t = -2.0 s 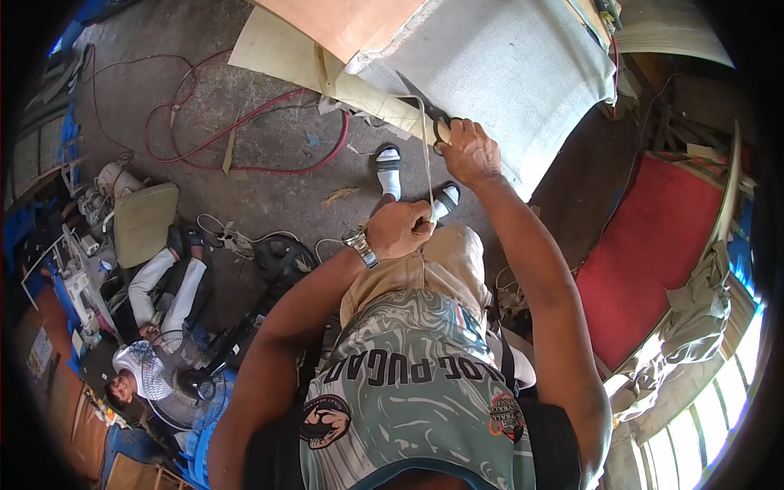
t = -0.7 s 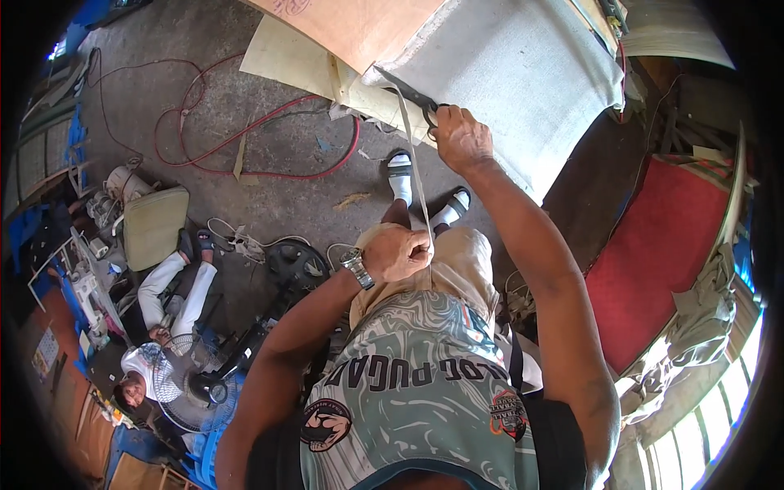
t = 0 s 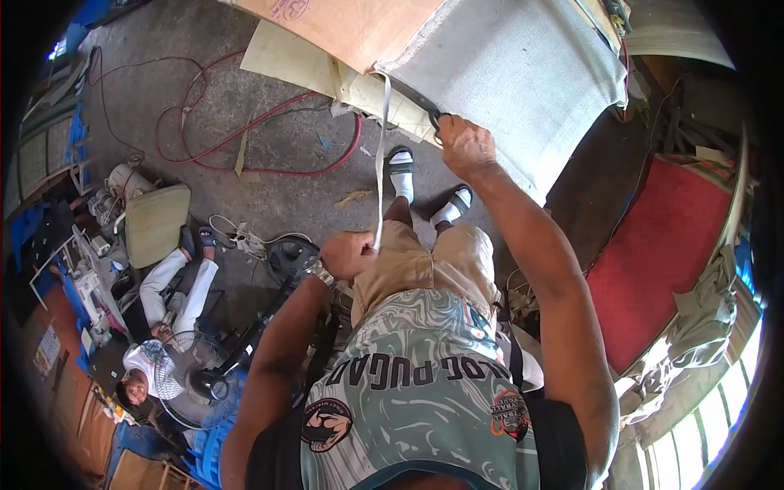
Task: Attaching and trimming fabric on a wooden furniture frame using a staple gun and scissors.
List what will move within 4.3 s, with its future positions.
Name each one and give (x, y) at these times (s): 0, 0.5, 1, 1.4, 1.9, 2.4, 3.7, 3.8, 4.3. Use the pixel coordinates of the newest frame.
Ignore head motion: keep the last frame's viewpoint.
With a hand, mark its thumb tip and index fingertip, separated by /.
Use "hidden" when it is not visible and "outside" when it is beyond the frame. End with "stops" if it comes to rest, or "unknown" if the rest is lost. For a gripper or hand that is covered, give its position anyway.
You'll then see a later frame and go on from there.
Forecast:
black scissors: (424, 107) (445, 120) (412, 138) (394, 115) (493, 185) (550, 237) (566, 17) (571, 21) (571, 21)
narrow grey fabric strip: (381, 159) (354, 149) (426, 134) (433, 134) (448, 200) hidden hidden (596, 181) hidden
left hand: (373, 253)/(365, 249) (323, 232)/(321, 228) (483, 248)/(479, 243) (488, 243)/(484, 233) (460, 241)/(457, 235) (409, 266)/(404, 261) (602, 208)/(589, 197) (630, 182)/(622, 164) (584, 34)/(579, 25)
right hand: (445, 137)/(450, 131) (456, 156)/(465, 140) (420, 152)/(431, 142) (392, 151)/(406, 143) (407, 185)/(410, 180) (547, 257)/(549, 253) (579, 35)/(574, 27) (580, 44)/(576, 36) (596, 105)/(597, 100)

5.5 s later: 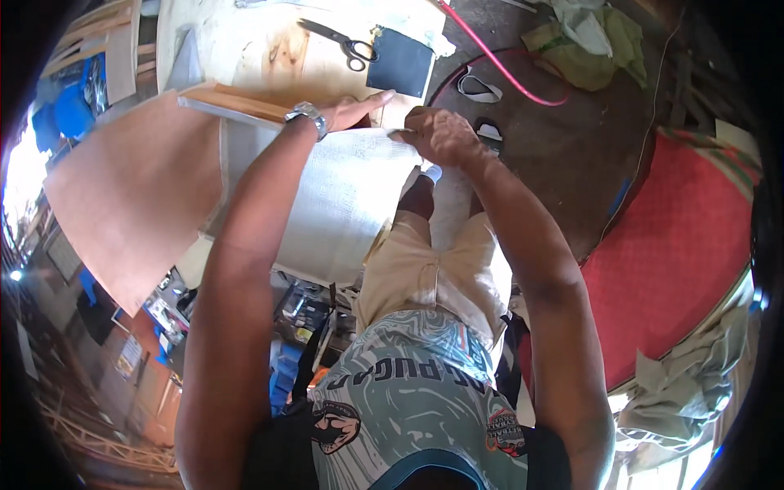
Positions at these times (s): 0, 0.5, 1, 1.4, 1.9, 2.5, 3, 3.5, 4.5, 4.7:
yellow pneumatic staple gun: outside outside outside outside outside (497, 230) (444, 209) (442, 211) (395, 200) (395, 203)
left hand: (394, 104)/(367, 126) (403, 134)/(388, 132) (417, 154)/(399, 146) (408, 152)/(409, 150) (423, 133)/(412, 129) (396, 102)/(378, 98) (397, 98)/(381, 98) (405, 103)/(386, 102) (421, 121)/(404, 113) (426, 122)/(406, 114)
right hand: (394, 138)/(410, 134) (408, 125)/(410, 130) (420, 116)/(425, 110) outside (455, 12)/(461, 6) (483, 222)/(473, 214) (451, 194)/(425, 196) (438, 199)/(421, 206) (368, 215)/(381, 211) (375, 220)/(389, 213)

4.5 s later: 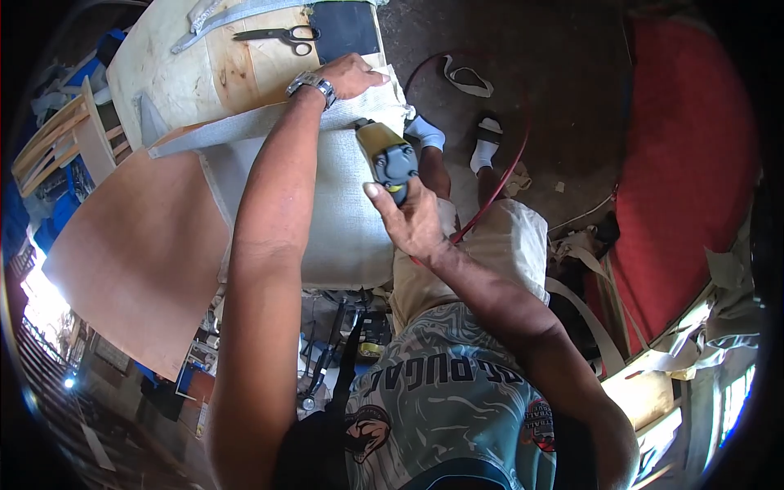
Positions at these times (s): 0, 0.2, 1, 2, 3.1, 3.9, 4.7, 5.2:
yellow pneumatic staple gun: (387, 159) (388, 159) (491, 127) (384, 157) (403, 162) outside (150, 67) (130, 135)
left hand: (388, 78)/(369, 81) (393, 76)/(372, 81) (306, 136)/(296, 118) (309, 98)/(305, 95) (317, 92)/(302, 102) (224, 129)/(222, 127) (240, 109)/(256, 109) (246, 90)/(254, 88)
right hand: (367, 190)/(384, 184) (375, 191)/(392, 182) (481, 181)/(493, 161) (364, 209)/(387, 182) (371, 186)/(399, 212) (495, 8)/outside (152, 74)/(159, 50) (137, 135)/(140, 113)

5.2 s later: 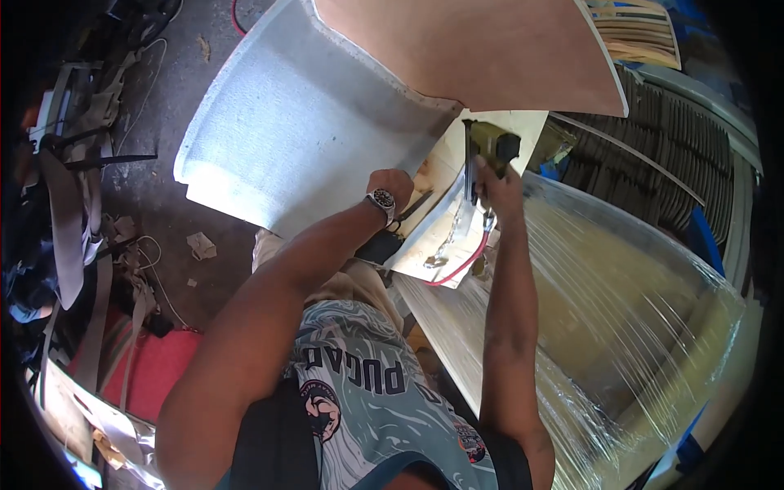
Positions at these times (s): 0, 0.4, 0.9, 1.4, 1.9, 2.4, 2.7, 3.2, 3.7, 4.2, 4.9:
yellow pneumatic staple gun: (489, 151) (479, 141) (467, 151) (448, 166) (436, 174) (422, 193) (414, 197) (398, 218) (384, 231) (357, 251) (452, 225)
left hand: (403, 188)/(398, 188) (403, 193)/(399, 191) (401, 192)/(397, 192) (400, 195)/(396, 192) (381, 212)/(375, 212) (382, 219)/(377, 219) (369, 228)/(365, 228) (363, 245)/(360, 239) (357, 260)/(347, 254) (343, 270)/(331, 266) (223, 275)/(212, 276)
right hand: (478, 160)/(481, 172) (467, 143)/(474, 150) (454, 157)/(460, 164) (437, 177)/(447, 176) (422, 190)/(433, 190) (409, 208)/(420, 206) (401, 215)/(414, 209) (389, 235)/(402, 225) (376, 251)/(390, 239) (368, 271)/(374, 247) (423, 230)/(441, 225)

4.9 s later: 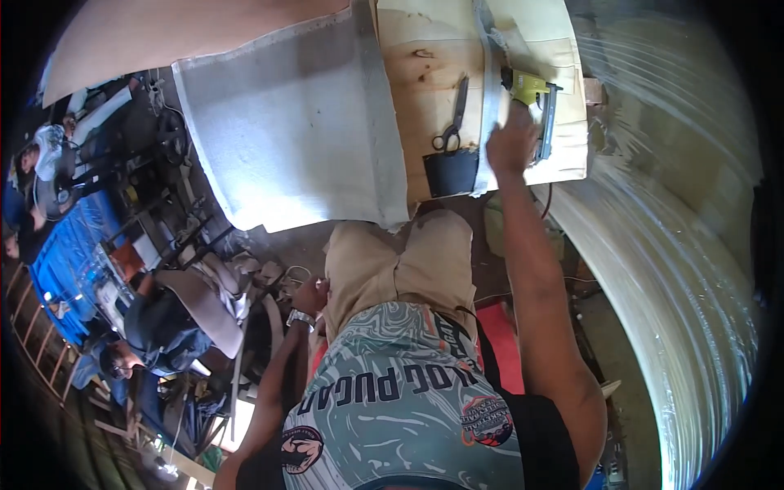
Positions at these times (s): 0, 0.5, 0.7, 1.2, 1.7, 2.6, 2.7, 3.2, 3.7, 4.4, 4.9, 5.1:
black scissors: (456, 120) (455, 116) (451, 121) (445, 270) (384, 246) (394, 235) (390, 252) (397, 202) (399, 203) (386, 197) (393, 192) (390, 178)
wide grey fabric strip with frayed end: hidden hidden hidden (395, 116) (388, 128) (381, 129) (386, 135) (407, 154) (405, 145) (394, 131) (400, 127) (392, 128)
left hand: (328, 279)/(323, 282) (343, 144)/(328, 109) (354, 126)/(343, 89) (334, 247)/(343, 236) (413, 217)/(418, 208) (423, 221)/(424, 217) (420, 230)/(422, 227) (428, 246)/(432, 238) (431, 249)/(434, 243) (444, 253)/(446, 245) (444, 243)/(449, 240) (450, 247)/(454, 244)
right hand: (494, 127)/(511, 109) (453, 146)/(462, 147) (455, 144)/(463, 146) (420, 263)/(418, 263) (357, 254)/(381, 250) (382, 244)/(397, 244) (376, 244)/(395, 243) (396, 248)/(408, 243) (396, 249)/(412, 234) (382, 232)/(408, 227) (381, 217)/(419, 215) (400, 195)/(428, 197)

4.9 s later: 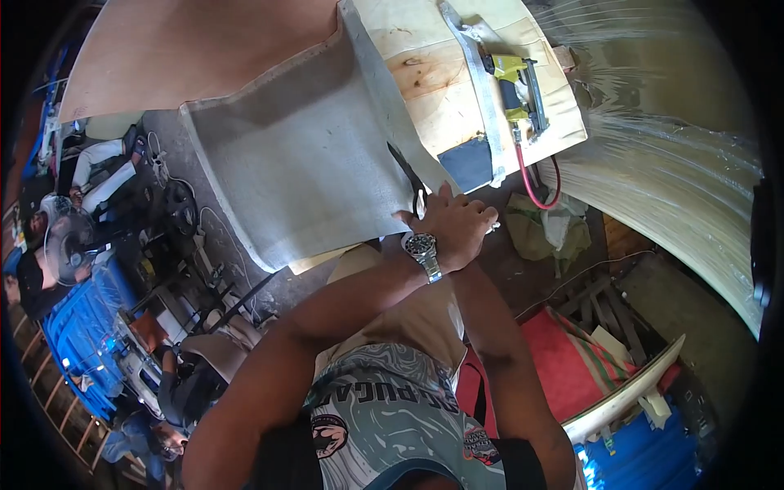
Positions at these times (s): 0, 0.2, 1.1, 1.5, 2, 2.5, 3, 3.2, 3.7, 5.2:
black scissors: (412, 178) (405, 177) (401, 148) (394, 134) (390, 117) (381, 97) (374, 74) (376, 73) (371, 57) (454, 138)
wide grey fabric strip with frayed end: (402, 120) (394, 122) (413, 118) (414, 120) (417, 118) (405, 104) (389, 88) (384, 87) (360, 68) hidden
left hand: (476, 225)/(479, 221) (483, 226)/(485, 223) (499, 229)/(501, 224) (498, 236)/(499, 228) (500, 240)/(502, 232) (496, 247)/(499, 235) (495, 241)/(498, 226) (490, 246)/(494, 229) (467, 252)/(480, 233) (318, 375)/(319, 387)
right hand: (404, 220)/(441, 211) (417, 200)/(445, 196) (385, 182)/(416, 165) (374, 170)/(406, 159) (374, 151)/(407, 141) (366, 132)/(396, 127) (359, 107)/(393, 103) (360, 107)/(393, 108) (352, 91)/(389, 87) (445, 170)/(473, 167)

